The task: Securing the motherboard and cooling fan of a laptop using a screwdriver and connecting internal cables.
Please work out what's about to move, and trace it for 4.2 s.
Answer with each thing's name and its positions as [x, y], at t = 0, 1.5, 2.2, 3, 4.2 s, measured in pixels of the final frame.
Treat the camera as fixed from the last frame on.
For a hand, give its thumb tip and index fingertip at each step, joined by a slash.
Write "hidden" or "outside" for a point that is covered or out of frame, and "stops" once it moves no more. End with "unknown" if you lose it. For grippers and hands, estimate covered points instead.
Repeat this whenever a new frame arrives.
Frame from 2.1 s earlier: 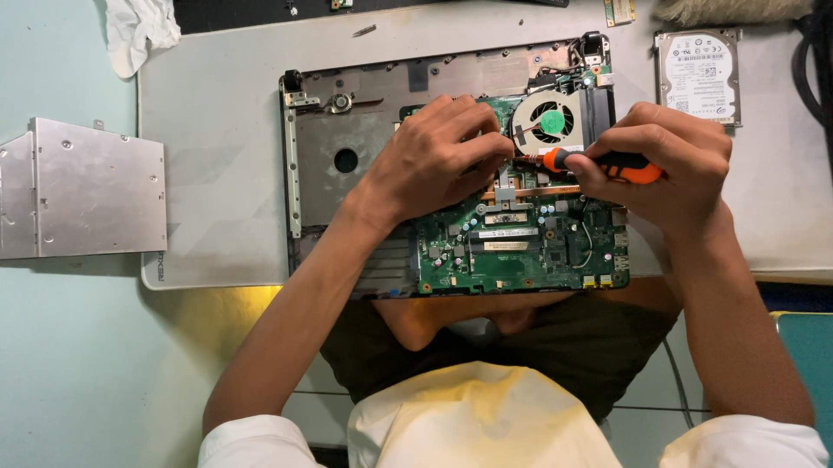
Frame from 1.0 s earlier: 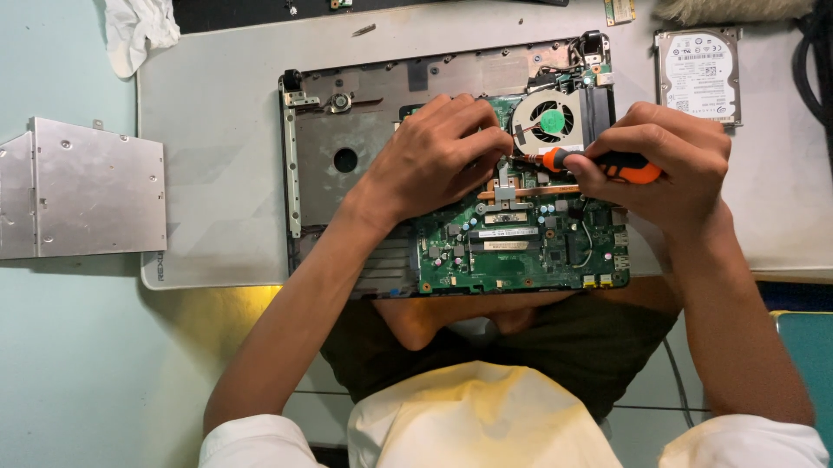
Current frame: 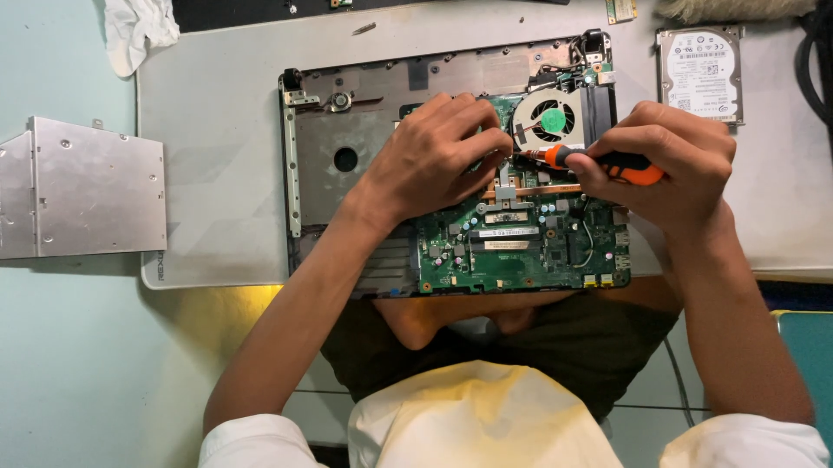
orange and black screwdriver: [596, 161] [598, 161] [630, 143] [651, 119] [672, 133]
left hand: [503, 150]/[499, 148] [503, 150]/[502, 149] [500, 149]/[493, 157] [492, 174]/[502, 161] [482, 142]/[482, 136]
right hand: [572, 156]/[600, 148] [573, 157]/[599, 148] [607, 133]/[652, 125] [642, 103]/[678, 106] [704, 102]/[708, 110]

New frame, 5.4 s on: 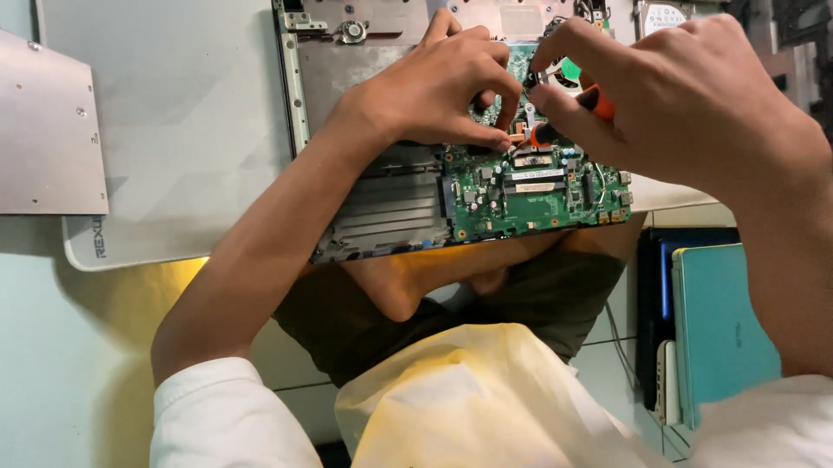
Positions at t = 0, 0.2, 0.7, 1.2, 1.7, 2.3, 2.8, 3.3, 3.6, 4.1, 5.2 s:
orange and black screwdriver: [570, 114] [569, 112] [562, 91] [565, 87] [541, 84] [551, 95] [545, 95] [547, 96] [551, 94] [550, 100] [547, 101]
left hand: [505, 149]/[490, 127] [506, 148]/[495, 126] [522, 133]/[496, 112] [511, 66]/[487, 68] [489, 33]/[471, 49] [496, 41]/[472, 55] stops
right hand: [544, 95]/[562, 50] [566, 107]/[549, 48] [532, 71]/[561, 31] [546, 76]/[559, 19] [542, 82]/[551, 36] [533, 106]/[574, 77] [516, 83]/[566, 71] [521, 104]/[559, 64] [512, 87]/[588, 78] [533, 79]/[579, 87] [532, 122]/[590, 103]

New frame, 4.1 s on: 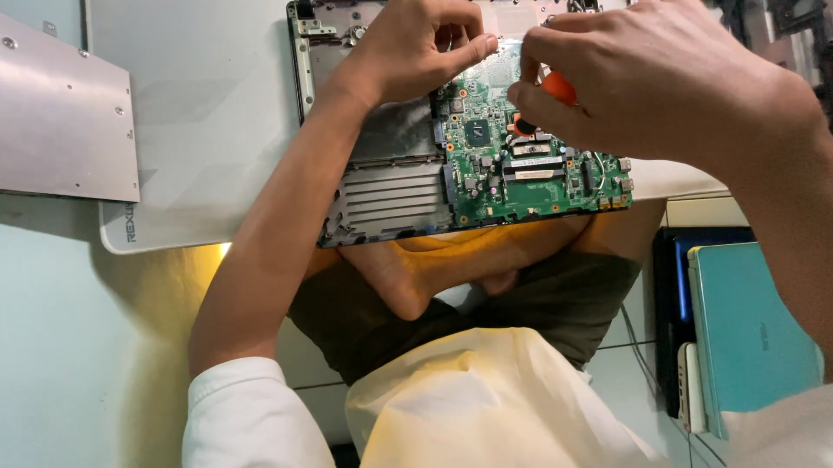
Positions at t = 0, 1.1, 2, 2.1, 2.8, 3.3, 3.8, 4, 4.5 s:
orange and black screwdriver: [547, 96] [544, 99] [577, 88] [611, 66] [590, 65] [586, 62] [562, 56] [572, 49] [559, 56]
left hand: [492, 47]/[472, 60] [490, 48]/[469, 62] [493, 85]/[501, 71] [498, 102]/[520, 80] [500, 117]/[518, 98] [503, 114]/[519, 97] [512, 109]/[522, 93] [502, 109]/[521, 97] [519, 111]/[511, 102]
right hand: [530, 76]/[573, 84] [531, 119]/[585, 100] [574, 110]/[578, 78] [600, 88]/[600, 56] [601, 83]/[589, 52] [595, 87]/[582, 57] [555, 67]/[580, 47] [557, 54]/[613, 50] [551, 37]/[580, 29]

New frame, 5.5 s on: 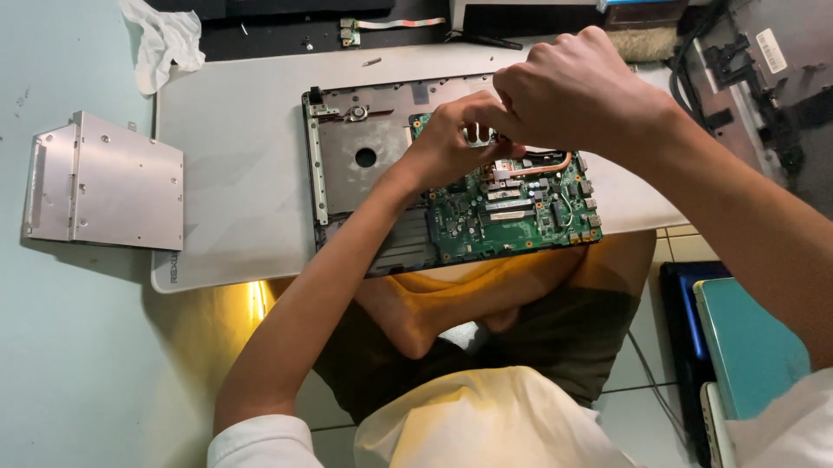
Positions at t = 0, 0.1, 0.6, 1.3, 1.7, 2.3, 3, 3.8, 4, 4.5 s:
orange and black screwdriver: [510, 125] [513, 119] [507, 122] [499, 127] [568, 118] [568, 148] [541, 149] [536, 137] [532, 134] [529, 128]
left hand: [515, 154]/[514, 126] [513, 155]/[513, 129] [467, 142]/[486, 127] [465, 144]/[489, 127] [492, 157]/[504, 155] [498, 174]/[509, 176] [515, 170]/[510, 156] [522, 171]/[530, 160] [530, 179]/[539, 151] [522, 169]/[526, 165]
right hand: [481, 113]/[534, 108] [502, 131]/[522, 111] [508, 129]/[506, 129] [518, 129]/[527, 123] [567, 137]/[559, 117] [572, 162]/[567, 145] [546, 161]/[530, 123] [516, 152]/[529, 110] [504, 140]/[556, 119] [499, 140]/[541, 116]

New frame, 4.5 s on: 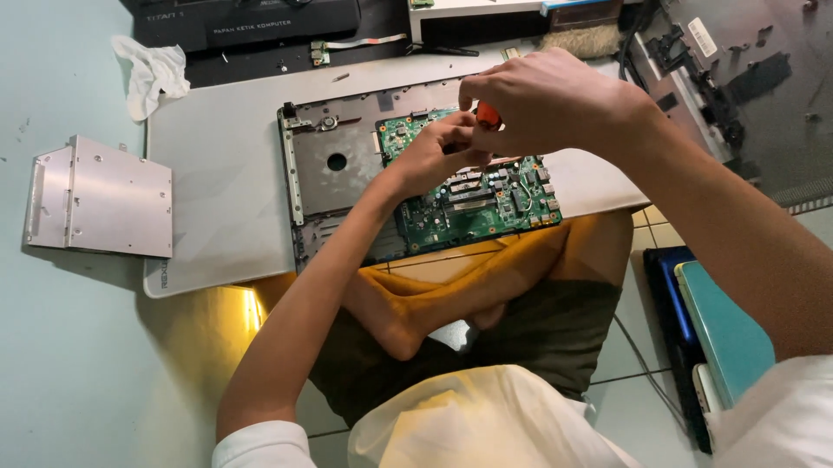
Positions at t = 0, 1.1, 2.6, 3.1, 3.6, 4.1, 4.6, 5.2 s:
orange and black screwdriver: [487, 121] [497, 144] [519, 44] [516, 69] [526, 78] [538, 73] [532, 76] [531, 83]
left hand: [489, 160]/[493, 156] [488, 156]/[492, 148] [467, 181]/[475, 150] [450, 158]/[448, 148] [440, 146]/[445, 129] [421, 129]/[423, 116] [423, 130]/[421, 126] [411, 131]/[419, 130]
right hand: [460, 133]/[498, 110] [504, 148]/[487, 125] [505, 43]/[516, 29] [506, 60]/[521, 50] [508, 71]/[517, 54] [519, 61]/[541, 62] [520, 66]/[531, 54] [516, 76]/[525, 63]

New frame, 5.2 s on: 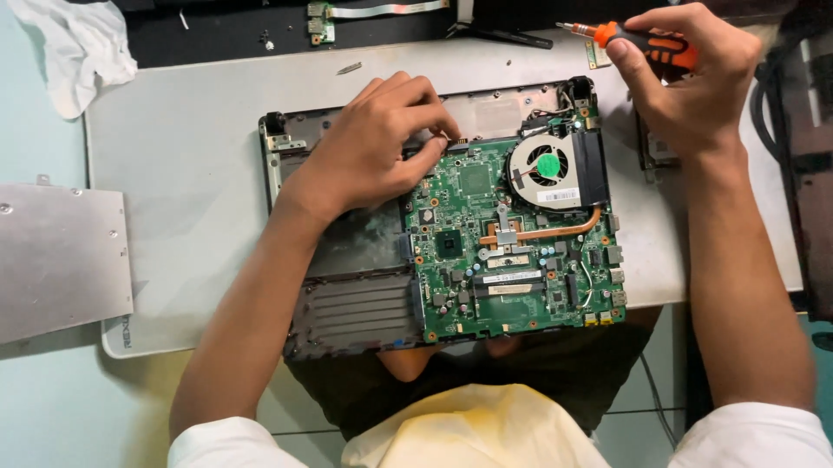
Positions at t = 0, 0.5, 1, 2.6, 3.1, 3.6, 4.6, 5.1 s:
orange and black screwdriver: [630, 42] [624, 51] [622, 55] [615, 156] stops
left hand: [437, 141]/[449, 138] [327, 66]/[314, 62] [284, 48]/[281, 50] [303, 53]/[306, 45] [308, 53]/[309, 49] [299, 55]/[296, 49] [299, 52]/[295, 44] [292, 43]/[287, 43]
right hand: [613, 41]/[635, 24] [604, 50]/[628, 32] [600, 53]/[626, 33] unknown

